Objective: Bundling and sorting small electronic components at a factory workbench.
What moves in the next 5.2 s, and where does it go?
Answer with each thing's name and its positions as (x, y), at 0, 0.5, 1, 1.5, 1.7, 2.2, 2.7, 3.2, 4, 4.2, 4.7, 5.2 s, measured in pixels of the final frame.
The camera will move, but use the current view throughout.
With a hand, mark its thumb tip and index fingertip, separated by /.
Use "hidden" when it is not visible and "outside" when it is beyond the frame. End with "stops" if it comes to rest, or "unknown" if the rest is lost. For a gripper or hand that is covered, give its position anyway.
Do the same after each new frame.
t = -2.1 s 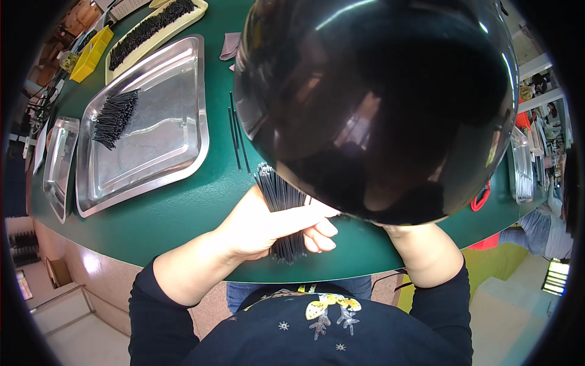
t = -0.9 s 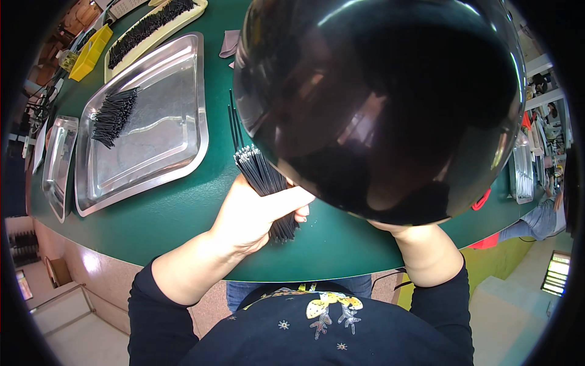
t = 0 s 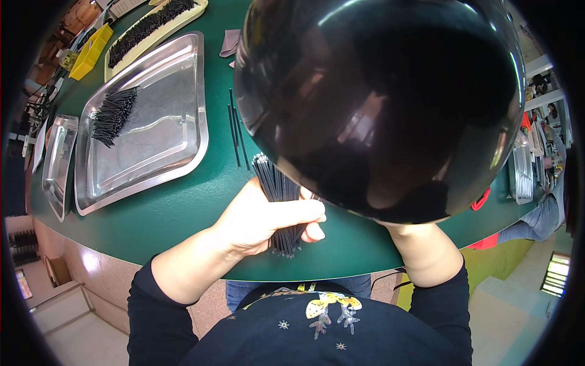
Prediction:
bundle of thin black rods with metal tips: (282, 203) (282, 206) (280, 209) (282, 207) (281, 209) (279, 203) (281, 202) (276, 194) (290, 181) (287, 182) (284, 199) (278, 199)
left hand: (316, 206)/(315, 206) (313, 202)/(313, 207) (306, 199)/(312, 206) (308, 199)/(316, 204) (304, 201)/(314, 204) (310, 201)/(315, 202) (311, 200)/(318, 203) (315, 200)/(310, 209) (319, 189)/(316, 189) (324, 192)/(323, 194) (318, 199)/(318, 207) (310, 204)/(309, 209)
right hand: (324, 202)/(324, 162) (334, 205)/(333, 158) (341, 190)/(363, 125) (338, 197)/(340, 141) (333, 208)/(325, 169) (341, 178)/(337, 151) (352, 182)/(349, 155) (343, 190)/(339, 163) (403, 72)/(405, 60) (381, 117)/(376, 92) (341, 177)/(329, 141) (341, 192)/(332, 143)

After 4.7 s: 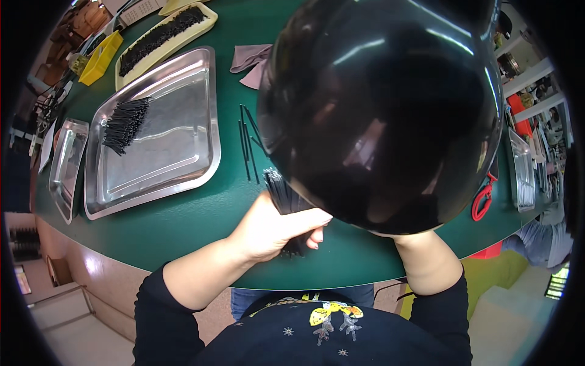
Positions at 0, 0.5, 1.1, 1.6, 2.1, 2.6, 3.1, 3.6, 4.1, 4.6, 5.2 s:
bundle of thin black rods with metal tips: (292, 211) (286, 211) (284, 215) (285, 216) (284, 212) (284, 214) (288, 214) (285, 212) (286, 210) (284, 215) (281, 217)
left hand: (323, 212)/(323, 219) (316, 217)/(315, 221) (311, 220)/(318, 224) (308, 218)/(316, 223) (307, 220)/(311, 224) (308, 213)/(316, 221) (317, 218)/(322, 225) (311, 217)/(317, 221) (309, 216)/(317, 219) (305, 220)/(311, 224) (303, 220)/(312, 227)
right hand: (345, 191)/(334, 157) (345, 205)/(336, 159) (340, 213)/(349, 156) (338, 211)/(341, 155) unknown

